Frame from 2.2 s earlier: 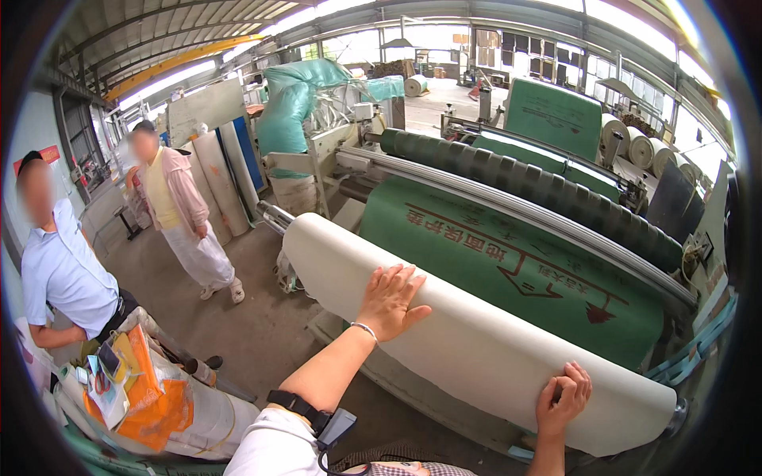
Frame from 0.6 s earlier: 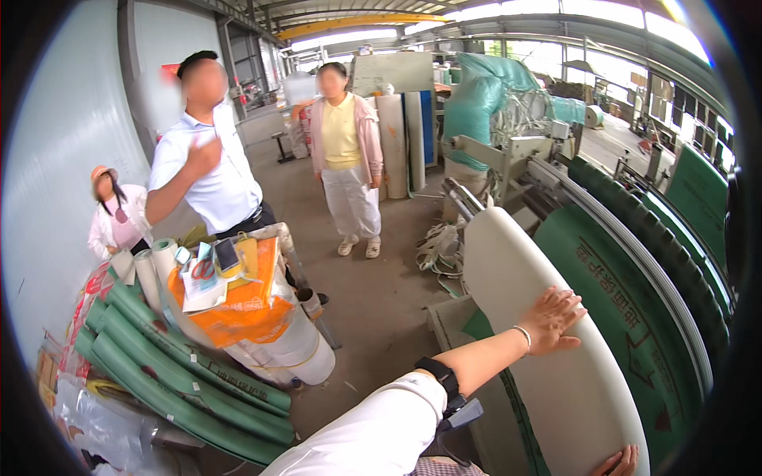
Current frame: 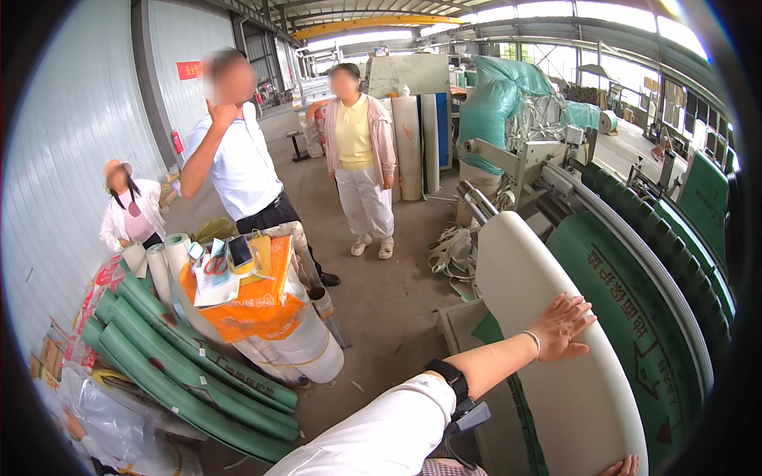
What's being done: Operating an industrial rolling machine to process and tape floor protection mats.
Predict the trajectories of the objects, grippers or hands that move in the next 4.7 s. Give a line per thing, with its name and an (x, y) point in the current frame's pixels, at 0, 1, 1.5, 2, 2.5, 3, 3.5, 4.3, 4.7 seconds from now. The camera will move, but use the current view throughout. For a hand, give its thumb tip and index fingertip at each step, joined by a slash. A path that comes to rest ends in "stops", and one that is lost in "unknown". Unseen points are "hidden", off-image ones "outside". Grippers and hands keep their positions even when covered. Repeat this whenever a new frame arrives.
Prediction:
left hand: (586, 350)/(592, 315) (586, 350)/(592, 315) (586, 350)/(592, 315) (586, 349)/(592, 315) (586, 350)/(592, 314) (574, 343)/(581, 305) (354, 398)/(352, 397) (356, 399)/(355, 401) (351, 405)/(348, 406)

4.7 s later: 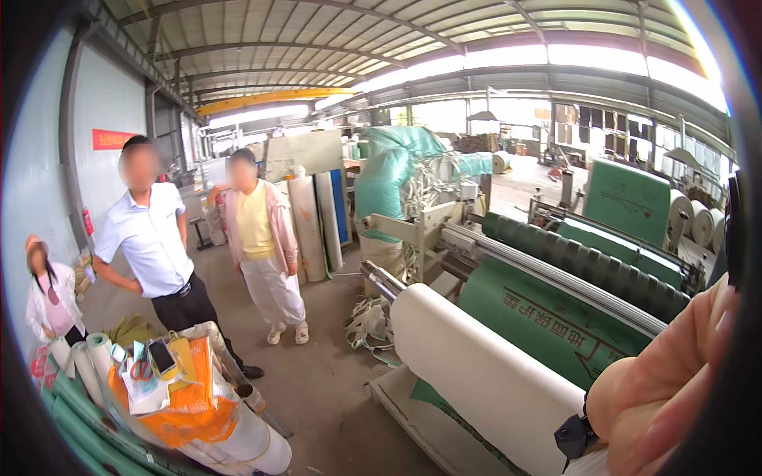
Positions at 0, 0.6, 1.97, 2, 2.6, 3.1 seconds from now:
right hand: (598, 467)/(622, 414) (502, 394)/(508, 365) (521, 391)/(533, 365) stops

